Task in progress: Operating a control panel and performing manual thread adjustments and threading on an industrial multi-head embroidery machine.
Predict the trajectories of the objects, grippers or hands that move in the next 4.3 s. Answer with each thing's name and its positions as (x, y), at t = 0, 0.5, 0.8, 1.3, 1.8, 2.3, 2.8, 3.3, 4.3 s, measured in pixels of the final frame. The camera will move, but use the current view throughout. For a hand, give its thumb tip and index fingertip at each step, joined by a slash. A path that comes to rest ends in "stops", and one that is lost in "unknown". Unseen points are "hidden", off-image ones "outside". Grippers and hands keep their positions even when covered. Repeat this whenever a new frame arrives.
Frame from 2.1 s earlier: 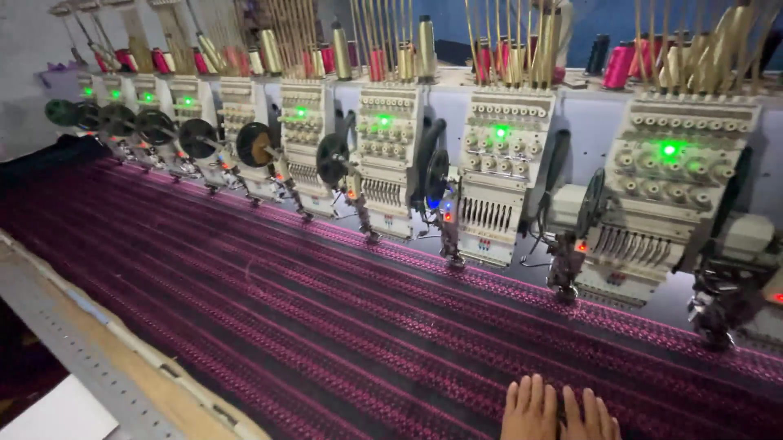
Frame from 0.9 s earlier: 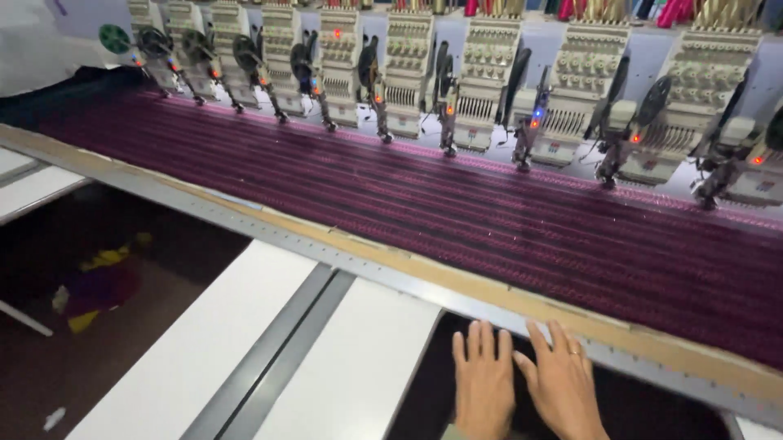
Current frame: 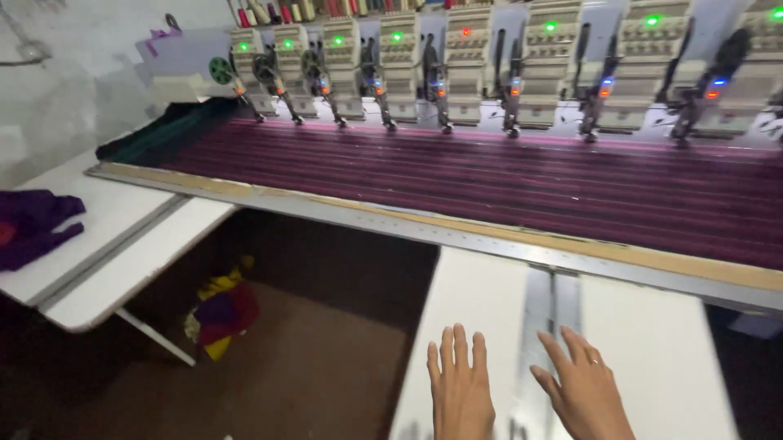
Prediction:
left hand: (471, 383)/(478, 336) (372, 262)/(377, 243) (365, 204)/(373, 193) (398, 164)/(402, 153) (428, 160)/(430, 152) (447, 148)/(449, 139) stops
right hand: (535, 371)/(543, 337) (433, 295)/(446, 276) (415, 249)/(428, 230) (423, 180)/(431, 166) (442, 160)/(448, 151) (454, 147)/(458, 140) stops

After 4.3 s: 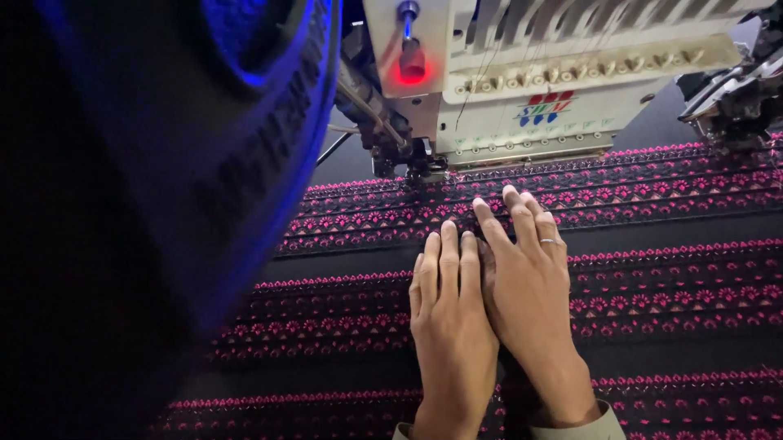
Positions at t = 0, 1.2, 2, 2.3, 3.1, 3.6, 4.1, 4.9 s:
left hand: (478, 277)/(468, 235) (479, 256)/(469, 208) stops

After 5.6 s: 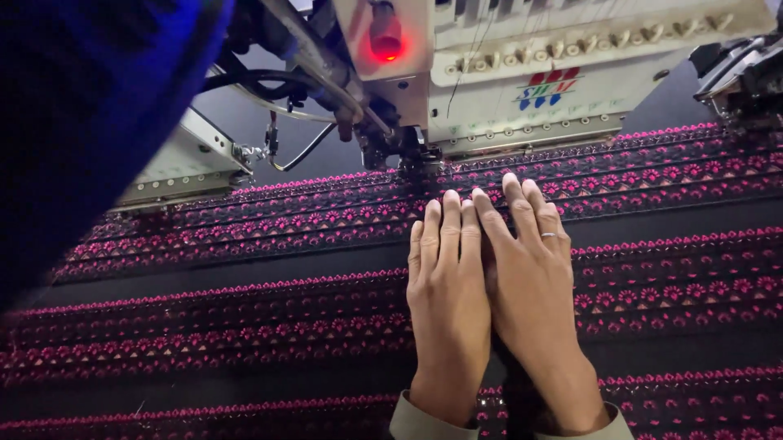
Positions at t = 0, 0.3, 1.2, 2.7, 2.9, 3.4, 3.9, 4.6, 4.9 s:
thin dark embroidery thread: (451, 98) (451, 98) hidden (492, 110) (492, 101) (501, 72) hidden hidden hidden
left hand: (475, 251)/(467, 200) (478, 253)/(470, 201) outside (476, 126)/(475, 160) (445, 99)/(470, 165) (470, 121)/(448, 138) (442, 131)/(440, 117) (471, 127)/(480, 120) (482, 145)/(491, 143)
right hand: (481, 241)/(477, 193) (481, 246)/(477, 195) (473, 250)/(485, 191) (509, 114)/(524, 114) (505, 107)/(519, 87) (521, 39)/(532, 55) (562, 130)/(568, 119) (556, 112)/(562, 99) (554, 79)/(561, 80)

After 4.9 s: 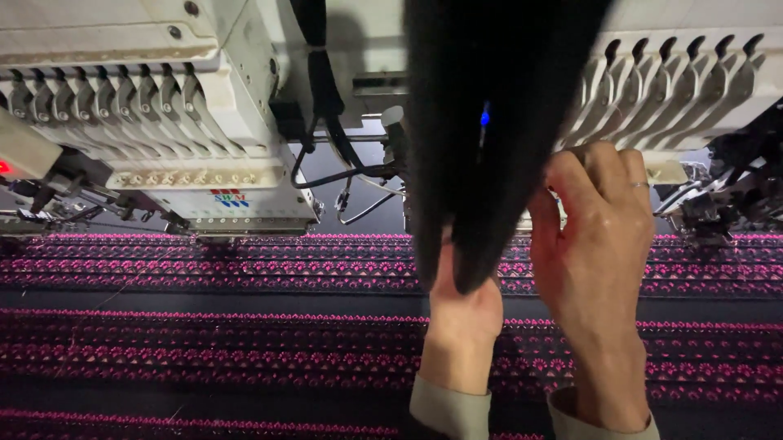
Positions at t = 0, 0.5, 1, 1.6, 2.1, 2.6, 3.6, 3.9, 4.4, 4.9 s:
thin dark embroidery thread: hidden hidden (499, 249) (489, 221) (482, 220) (483, 223) (485, 223) (487, 219) stops
left hand: (495, 220)/(501, 219) (519, 230)/(524, 236) (493, 255)/(499, 253) (469, 232)/(471, 233) (469, 227)/(471, 236) (467, 233)/(474, 242) (457, 222)/(480, 246) (473, 230)/(478, 236) (473, 227)/(475, 235) (483, 245)/(484, 251)
right hand: (545, 184)/(548, 185) (546, 200)/(542, 196) (510, 252)/(505, 244) (501, 218)/(519, 220) (498, 217)/(506, 217) (497, 223)/(507, 221) (502, 217)/(509, 221) (508, 208)/(516, 210) (497, 213)/(504, 213) (485, 210)/(491, 210)

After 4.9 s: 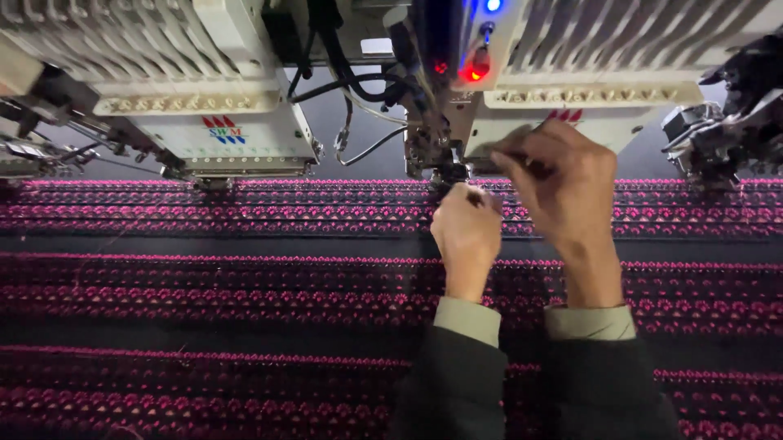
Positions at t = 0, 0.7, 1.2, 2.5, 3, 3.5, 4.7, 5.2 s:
thin dark embroidery thread: (486, 166) (494, 188) (493, 187) (488, 178) (486, 180) (478, 175) (478, 206) (482, 229)
left hand: (485, 198)/(485, 205) (467, 209)/(477, 176) (463, 214)/(477, 185) (462, 205)/(471, 180) (468, 202)/(473, 182) (467, 203)/(472, 189) (456, 223)/(469, 225) (476, 253)/(500, 267)
right hand: (489, 154)/(495, 153) (557, 199)/(563, 222) (499, 202)/(500, 185) (509, 203)/(501, 179) (508, 202)/(496, 180) (485, 195)/(477, 171) (509, 219)/(491, 200) (486, 233)/(475, 194)

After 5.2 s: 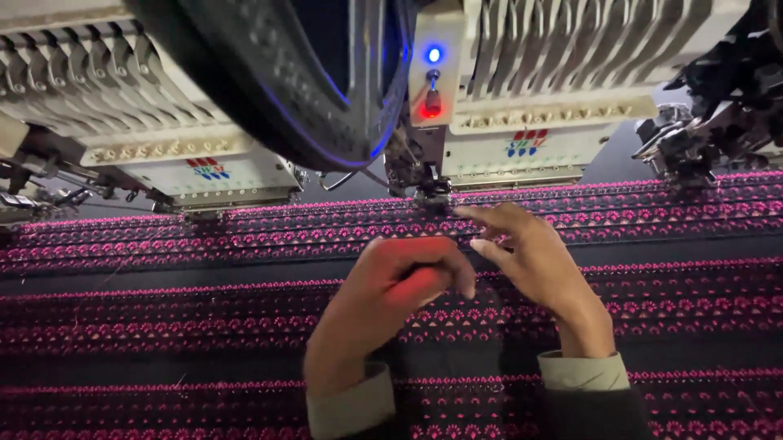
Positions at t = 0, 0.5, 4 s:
thin dark embroidery thread: (462, 244) (462, 261) hidden
left hand: (452, 272)/(476, 285) (453, 231)/(456, 218) unknown
right hand: (471, 245)/(457, 208) (472, 276)/(469, 283) unknown

